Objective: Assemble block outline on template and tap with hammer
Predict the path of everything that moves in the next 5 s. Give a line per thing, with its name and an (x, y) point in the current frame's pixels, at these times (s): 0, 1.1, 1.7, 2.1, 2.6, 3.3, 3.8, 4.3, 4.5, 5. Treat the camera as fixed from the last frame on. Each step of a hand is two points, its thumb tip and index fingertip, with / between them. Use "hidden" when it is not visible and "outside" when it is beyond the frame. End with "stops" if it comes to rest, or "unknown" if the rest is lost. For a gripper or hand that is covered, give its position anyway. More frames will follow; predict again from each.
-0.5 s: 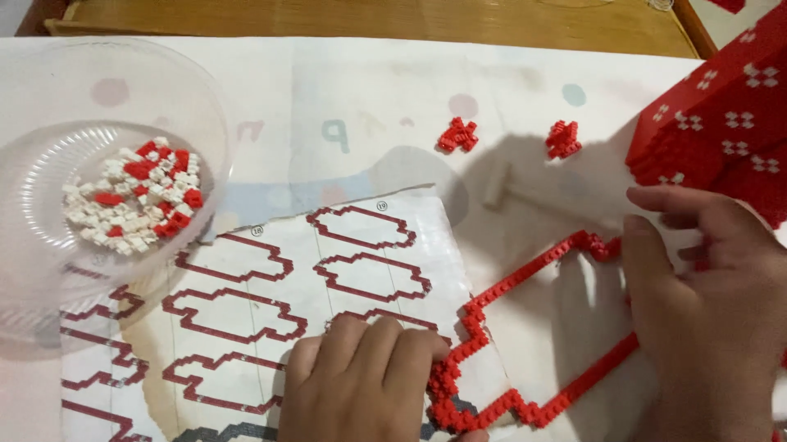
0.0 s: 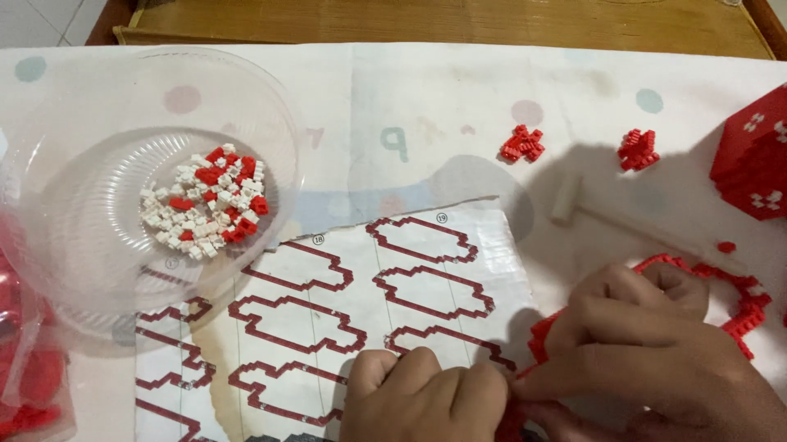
red block outline frame: (615, 354) (613, 359) (603, 353) (663, 376) outside (512, 434) (489, 434) outside outside (482, 440)
left hand: (477, 384)/(470, 405) (497, 365)/(493, 382) (546, 440)/(497, 362) outside/(496, 343) outside/(523, 356) (453, 366)/(427, 318) (455, 422)/(411, 371) (409, 397)/(390, 384) (414, 404)/(386, 384) (448, 424)/(401, 382)
right hand: (514, 398)/(522, 402) (521, 419)/(513, 409) (571, 315)/(555, 302) (688, 275)/(696, 272) outside (523, 407)/(547, 416) (429, 325)/(456, 295) (190, 213)/(183, 194) (193, 232)/(209, 218) (130, 232)/(148, 231)

